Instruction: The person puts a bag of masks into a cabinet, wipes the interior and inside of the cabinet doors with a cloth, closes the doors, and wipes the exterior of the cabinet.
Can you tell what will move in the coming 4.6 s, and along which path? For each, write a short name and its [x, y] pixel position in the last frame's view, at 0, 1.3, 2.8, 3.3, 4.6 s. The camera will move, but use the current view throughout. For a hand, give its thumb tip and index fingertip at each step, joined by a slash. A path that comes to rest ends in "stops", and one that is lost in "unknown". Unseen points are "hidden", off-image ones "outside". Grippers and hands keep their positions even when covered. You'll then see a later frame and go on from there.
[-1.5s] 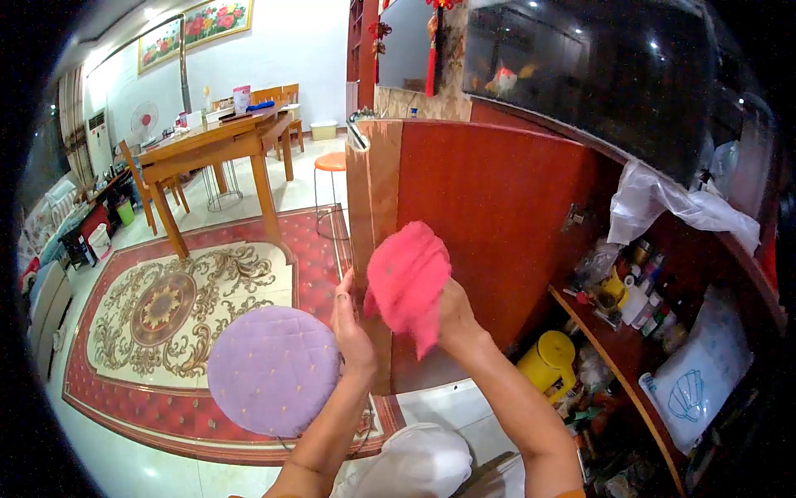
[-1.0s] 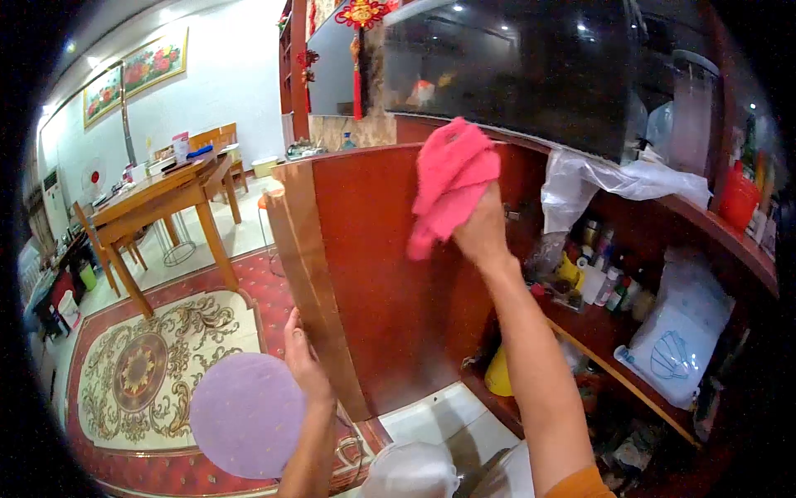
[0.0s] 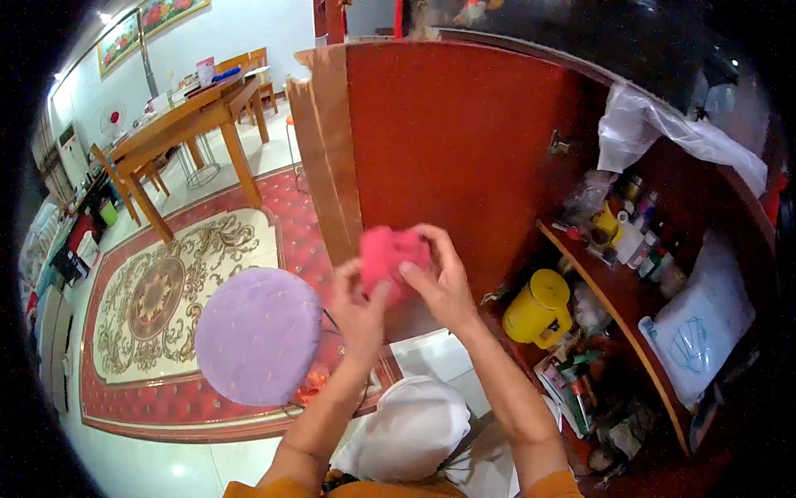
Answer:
pink cleaning cloth: [393, 258] [391, 339] [513, 234] [475, 309] [512, 227]
left hand: [383, 282]/[362, 258] [389, 351]/[387, 339] [499, 272]/[503, 249] [471, 326]/[480, 308] [502, 258]/[510, 236]
right hand: [408, 260]/[410, 236] [389, 348]/[386, 334] [508, 249]/[522, 230] [477, 313]/[483, 304] [512, 238]/[518, 231]

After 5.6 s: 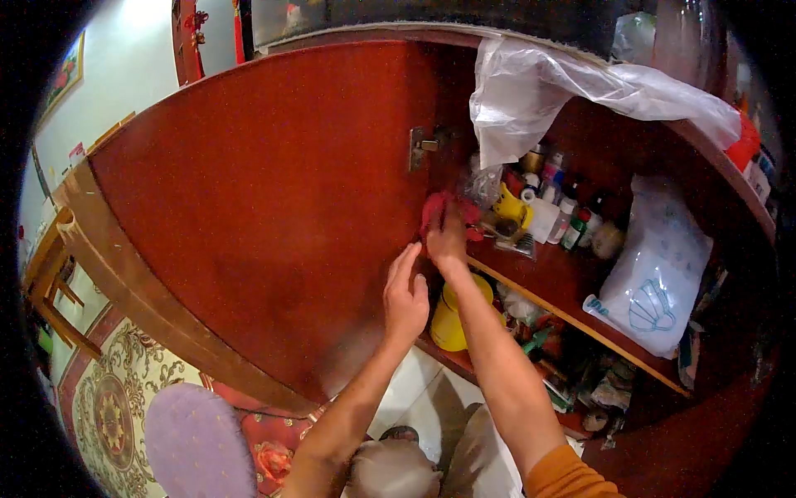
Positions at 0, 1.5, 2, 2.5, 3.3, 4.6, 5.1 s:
pink cleaning cloth: [438, 214] [426, 243] [468, 186] [538, 251] [634, 235] [398, 101] [306, 105]
red-brown cabinet door with a red mark: [267, 224] [267, 224] [267, 224] [267, 224] [267, 224] [267, 224] [252, 280]
translucent white plastic sheet: [566, 87] [566, 87] [566, 87] [575, 91] [588, 85] [560, 88] [560, 88]
left hand: [418, 277]/[417, 246] [402, 334]/[401, 305] [417, 317]/[423, 287] [508, 116]/[519, 51] [615, 136]/[649, 77] [134, 325]/[73, 309] [134, 337]/[134, 308]
right hand: [428, 207]/[446, 194] [444, 222]/[456, 210] [506, 142]/[497, 135] [576, 177]/[544, 173] [681, 135]/[675, 94] [388, 100]/[416, 69] [291, 18]/[297, 19]

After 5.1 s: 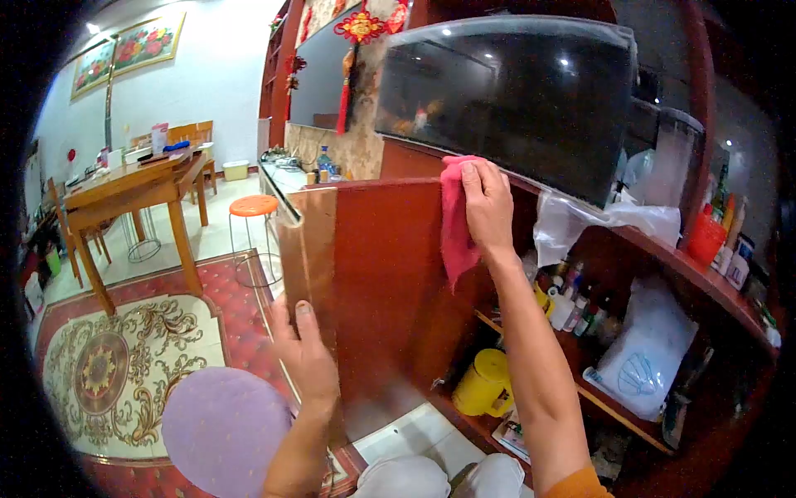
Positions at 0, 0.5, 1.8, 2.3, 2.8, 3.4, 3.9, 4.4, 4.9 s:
pink cleaning cloth: [458, 214] [390, 209] [296, 375] [331, 452] [344, 445] [334, 432] [387, 488] outside [465, 476]
red-brown cabinet door with a red mark: [386, 299] [397, 342] [385, 336] [385, 336] [385, 336] [398, 322] [414, 359] [524, 396] [535, 371]
left hand: [301, 303]/[301, 286] [293, 322]/[297, 294] [315, 394]/[289, 382] [337, 460]/[335, 454] [345, 444]/[355, 447] [327, 415]/[313, 402] [380, 474]/[373, 468] [457, 487]/[464, 464] [504, 465]/[521, 443]
right hand: [464, 168]/[459, 162] [357, 243]/[351, 206] [422, 389]/[414, 390] [437, 402]/[433, 404] [439, 433]/[434, 435] [449, 440]/[447, 440] [485, 440]/[484, 438] [469, 495]/[474, 467] [534, 447]/[545, 443]

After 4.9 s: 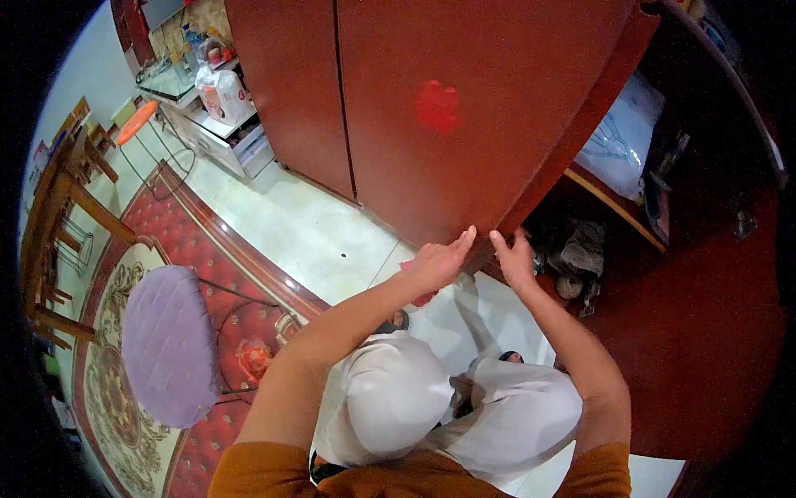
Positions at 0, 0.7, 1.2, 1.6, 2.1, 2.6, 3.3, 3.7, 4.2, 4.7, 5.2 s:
pink cleaning cloth: [419, 286] [449, 283] [470, 336] [448, 352] [416, 360] [407, 367] [449, 291] [502, 295] [427, 256] [373, 227] [342, 196]
red-brown cabinet door with a red mark: [454, 124] [460, 118] [448, 108] stops
plain red-brown cabinet door: [690, 342] [690, 342] [706, 364] [723, 331] [659, 200] [643, 187] [622, 206] stops
left hand: [460, 261]/[473, 228] [469, 247]/[485, 207] [502, 304]/[514, 274] [500, 342]/[528, 330] [451, 334]/[474, 293] [437, 336]/[445, 309] [448, 300]/[462, 280] [415, 315]/[425, 302] [400, 288]/[402, 279] [374, 274]/[373, 266] [304, 300]/[300, 296]
right hand: [492, 233]/[504, 226] [530, 398]/[522, 395] [540, 425]/[545, 420] [496, 391]/[510, 382] [483, 300]/[505, 280] [506, 233]/[514, 237] [457, 301]/[448, 289] [516, 284]/[509, 279] [433, 253]/[430, 247] [374, 228]/[370, 223] [349, 192]/[341, 188]

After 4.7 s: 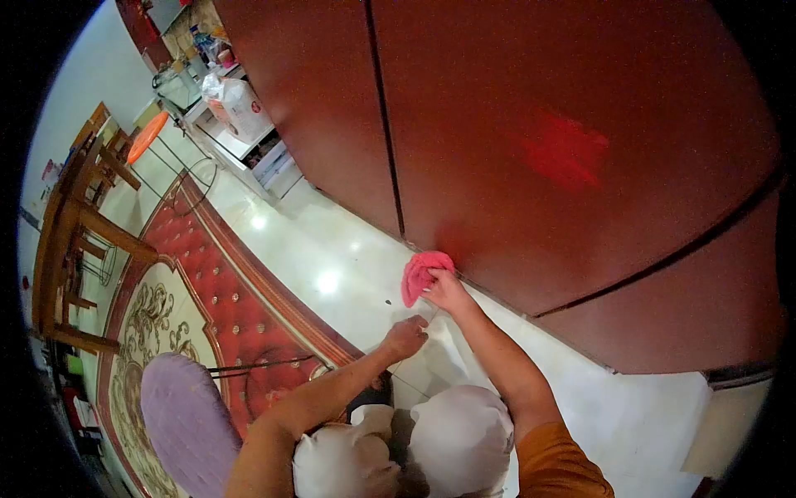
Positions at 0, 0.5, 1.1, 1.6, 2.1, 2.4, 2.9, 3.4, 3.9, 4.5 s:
pink cleaning cloth: [424, 274] [388, 252] [416, 327] [430, 323] [317, 98] hidden outside hidden outside outside
left hand: [424, 335]/[423, 324] [342, 352]/[337, 344] [284, 363]/[281, 357] [398, 368]/[381, 290] [300, 59]/[304, 49] unknown
right hand: [425, 275]/[420, 268] [398, 248]/[386, 241] [427, 316]/[414, 300] [442, 330]/[423, 299] [438, 306]/[436, 266] [449, 282]/[442, 254] outside outside outside outside

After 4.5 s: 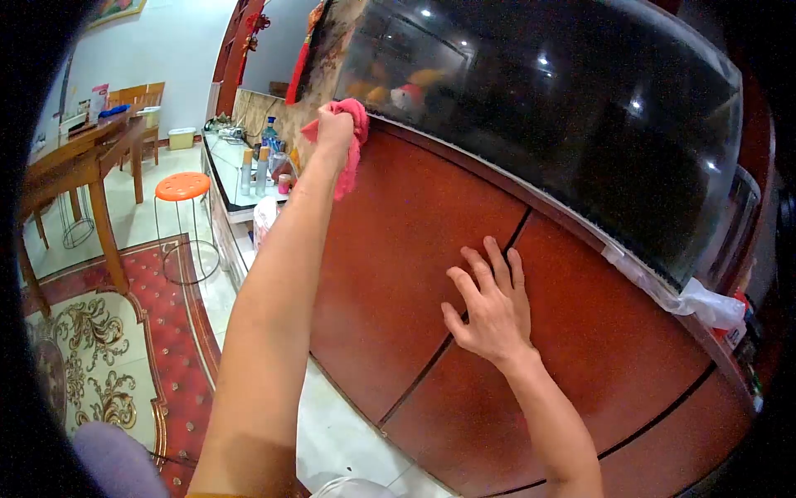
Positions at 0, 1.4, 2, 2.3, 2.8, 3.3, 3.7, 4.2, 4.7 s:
pink cleaning cloth: [345, 137] [551, 417] [475, 443] [478, 454] [532, 441] [696, 417] [701, 395] [695, 335] [542, 401]
left hand: [350, 119]/[353, 105] [548, 378]/[576, 371] [454, 400]/[474, 402] [464, 409]/[485, 416] [514, 465]/[519, 441] [578, 452]/[581, 450] [603, 442]/[607, 436] [580, 426]/[587, 418] [542, 411]/[529, 373]
right hand: [452, 305]/[457, 274] [593, 423]/[565, 399] [612, 436]/[599, 442] [502, 472]/[511, 442] [523, 463]/[543, 435] [684, 414]/[713, 412] [685, 399]/[712, 388] [673, 355]/[686, 331] [563, 429]/[569, 395]

